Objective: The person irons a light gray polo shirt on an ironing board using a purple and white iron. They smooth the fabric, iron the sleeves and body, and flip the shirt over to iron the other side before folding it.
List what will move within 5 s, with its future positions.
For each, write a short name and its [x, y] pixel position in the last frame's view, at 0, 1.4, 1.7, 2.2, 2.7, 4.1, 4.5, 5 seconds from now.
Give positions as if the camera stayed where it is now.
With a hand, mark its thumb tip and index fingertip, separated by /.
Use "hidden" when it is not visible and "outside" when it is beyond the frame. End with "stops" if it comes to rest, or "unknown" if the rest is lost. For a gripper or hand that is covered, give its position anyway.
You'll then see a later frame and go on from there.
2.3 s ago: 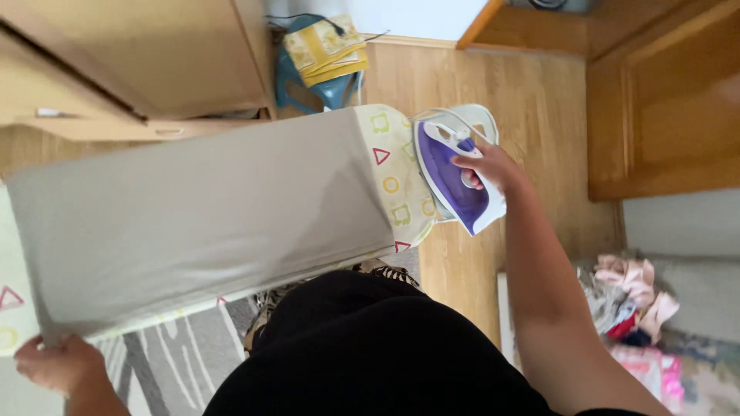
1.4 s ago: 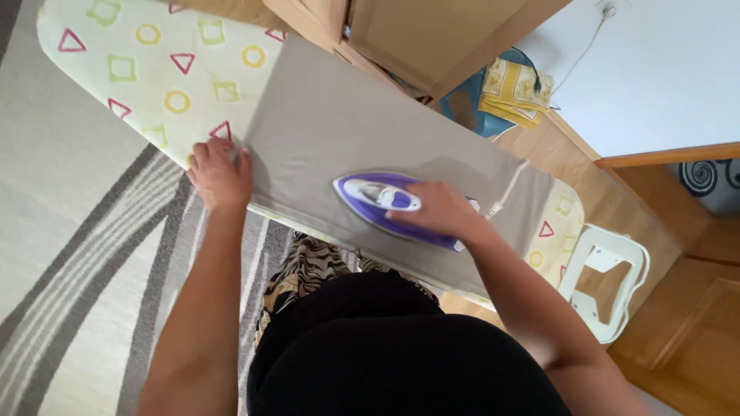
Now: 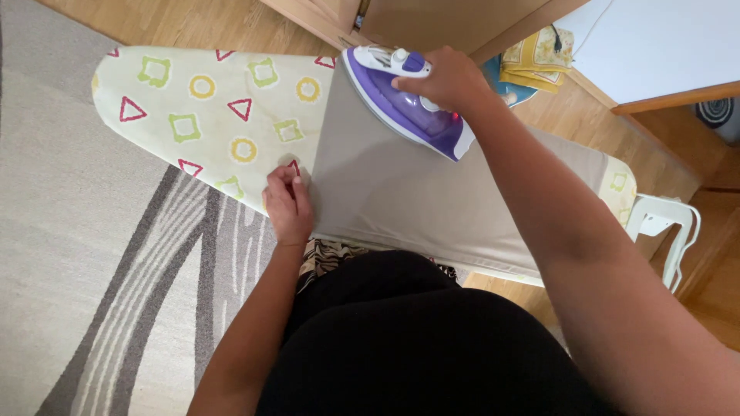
purple and white iron: [407, 102] [398, 229] [488, 177] [504, 208] [553, 260] [613, 171] [574, 216] [554, 184]
left hand: [294, 179]/[291, 174] [290, 178]/[286, 168] [296, 181]/[292, 173] [362, 173]/[359, 162] [414, 190]/[411, 160] [467, 227]/[450, 197] [406, 215]/[379, 196] [327, 201]/[318, 203]
right hand: [391, 93]/[418, 87] [381, 253]/[382, 214] [480, 167]/[495, 151] [496, 199]/[504, 179] [544, 260]/[551, 238] [605, 165]/[614, 153] [568, 227]/[563, 197] [551, 182]/[560, 160]

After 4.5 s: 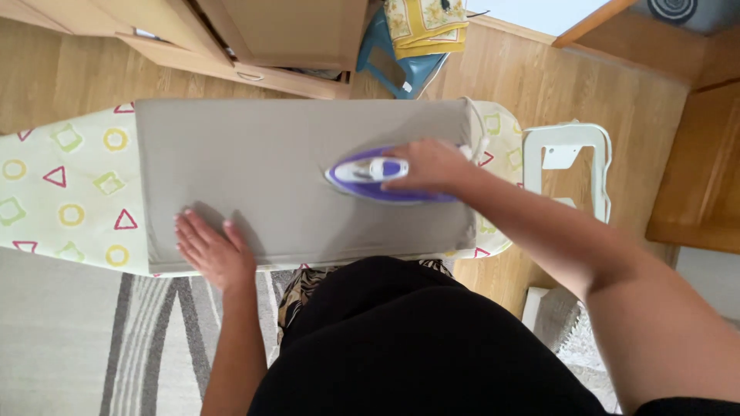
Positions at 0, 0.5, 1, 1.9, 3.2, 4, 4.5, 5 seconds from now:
purple and white iron: [397, 173] [368, 145] [307, 208] [186, 132] [477, 189] [523, 179] stops
light gray polo shirt: [306, 183] [306, 183] [306, 183] [306, 183] [306, 183] [306, 183] [287, 186] [286, 210]
left hand: [228, 223]/[189, 213] [160, 232]/[149, 237] [137, 233]/[137, 236] [135, 241]/[128, 236] [185, 201]/[144, 189] [166, 211]/[135, 200] [143, 232]/[133, 233] [87, 244]/[87, 253]
right hand: [385, 187]/[384, 156] [350, 146]/[365, 120] [280, 232]/[276, 197] [130, 136]/[166, 112] [476, 161]/[503, 163] [522, 155]/[552, 159] [447, 221]/[460, 222] [488, 251]/[489, 258]

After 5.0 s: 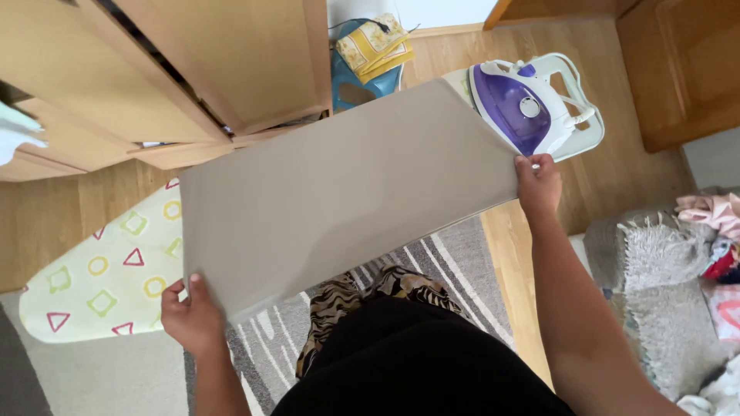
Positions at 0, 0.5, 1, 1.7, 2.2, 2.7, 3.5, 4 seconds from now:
purple and white iron: [523, 107] [523, 107] [523, 107] [523, 107] [523, 107] [524, 113] [391, 231] [294, 259]
light gray polo shirt: [341, 196] [371, 254] [371, 272] [324, 195] stops
left hand: [194, 278]/[194, 289] [245, 389]/[237, 395] outside [272, 389]/[268, 391] [234, 325]/[231, 322] [243, 321]/[243, 328] [223, 281]/[223, 290] [210, 283]/[211, 287]
right hand: [522, 159]/[526, 168] [562, 246]/[565, 250] [553, 300]/[558, 299] [520, 268]/[524, 267] [557, 139]/[560, 138] [519, 90]/[529, 84] [390, 240]/[366, 217] [281, 284]/[265, 259]

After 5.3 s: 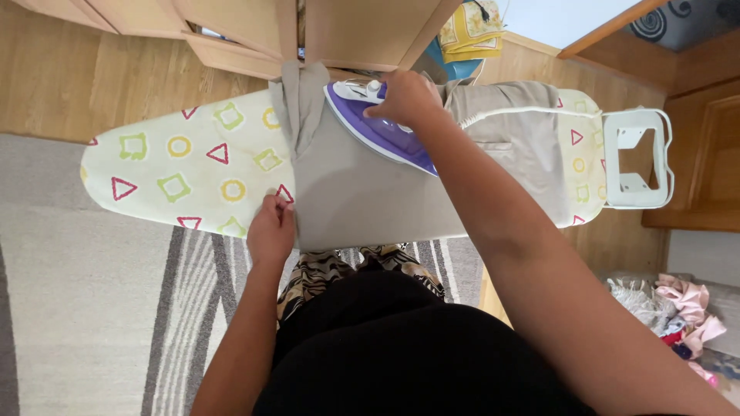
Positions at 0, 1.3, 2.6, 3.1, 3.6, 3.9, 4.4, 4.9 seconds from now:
purple and white iron: [384, 125] [513, 206] [575, 188] [536, 210] [614, 174] [630, 174] stops
light gray polo shirt: [416, 162] [416, 162] [416, 162] [416, 162] [416, 162] [403, 170] [428, 181] [419, 232]
left hand: [288, 208]/[284, 210] [380, 200]/[360, 164] [387, 192]/[367, 160] [395, 193]/[374, 161] [349, 208]/[324, 196] [317, 230]/[303, 234] [312, 242]/[303, 259] [299, 326]/[289, 331]
right hand: [363, 118]/[384, 84] [517, 202]/[523, 181] [587, 168]/[607, 175] [549, 202]/[559, 186] [632, 157]/[663, 140] [576, 184]/[588, 168] [593, 216]/[590, 221] [567, 289]/[567, 291]

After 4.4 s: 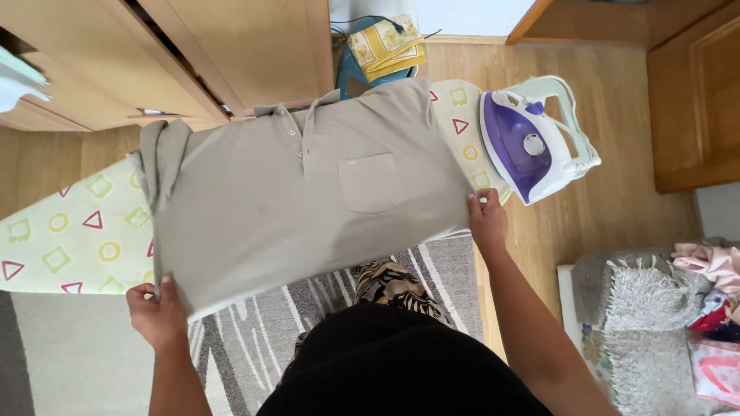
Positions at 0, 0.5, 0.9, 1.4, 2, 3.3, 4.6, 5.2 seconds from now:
purple and white iron: [527, 144] [527, 144] [527, 144] [527, 144] [527, 144] [527, 144] [562, 128] [479, 230]
light gray polo shirt: [310, 196] [309, 247] [295, 220] [282, 210] [282, 200] [320, 188] [314, 195] [302, 196]
left hand: [164, 278]/[156, 296] [175, 362]/[168, 369] [197, 353]/[192, 347] [329, 197]/[333, 196] [373, 175]/[377, 158] [395, 148]/[394, 121] [329, 130]/[324, 134] [339, 159]/[329, 138]
right hand: [472, 196]/[477, 202] [476, 279]/[482, 282] [469, 257]/[463, 254] [377, 205]/[375, 198] [419, 196]/[413, 187] [519, 157]/[522, 136] [545, 93]/[547, 90] [469, 172]/[460, 181]

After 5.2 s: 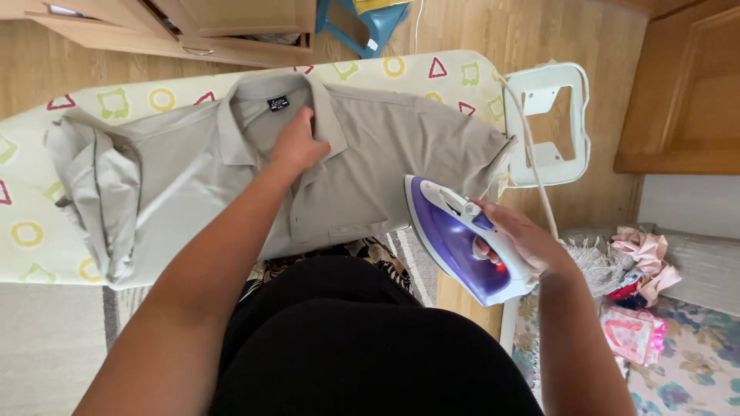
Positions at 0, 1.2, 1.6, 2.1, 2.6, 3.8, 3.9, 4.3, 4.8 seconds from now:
purple and white iron: [468, 240] [401, 171] [362, 168] [363, 170] [400, 167] [349, 251] [336, 263] [277, 236] [181, 199]
light gray polo shirt: [277, 179] [274, 178] [274, 178] [274, 178] [274, 178] [241, 187] [226, 185] [189, 179] [174, 180]
left hand: [325, 145]/[313, 114] [307, 166]/[303, 133] [300, 170]/[293, 147] [282, 170]/[275, 159] [298, 176]/[288, 170] [154, 135]/[136, 125] [152, 140]/[133, 128] [106, 138]/[95, 134] [95, 127]/[91, 130]
right hand: [482, 208]/[464, 204] [392, 145]/[413, 135] [342, 142]/[366, 127] [342, 147]/[364, 131] [383, 171]/[393, 135] [299, 230]/[300, 221] [284, 241]/[287, 231] [201, 223]/[230, 203] [71, 182]/[118, 154]

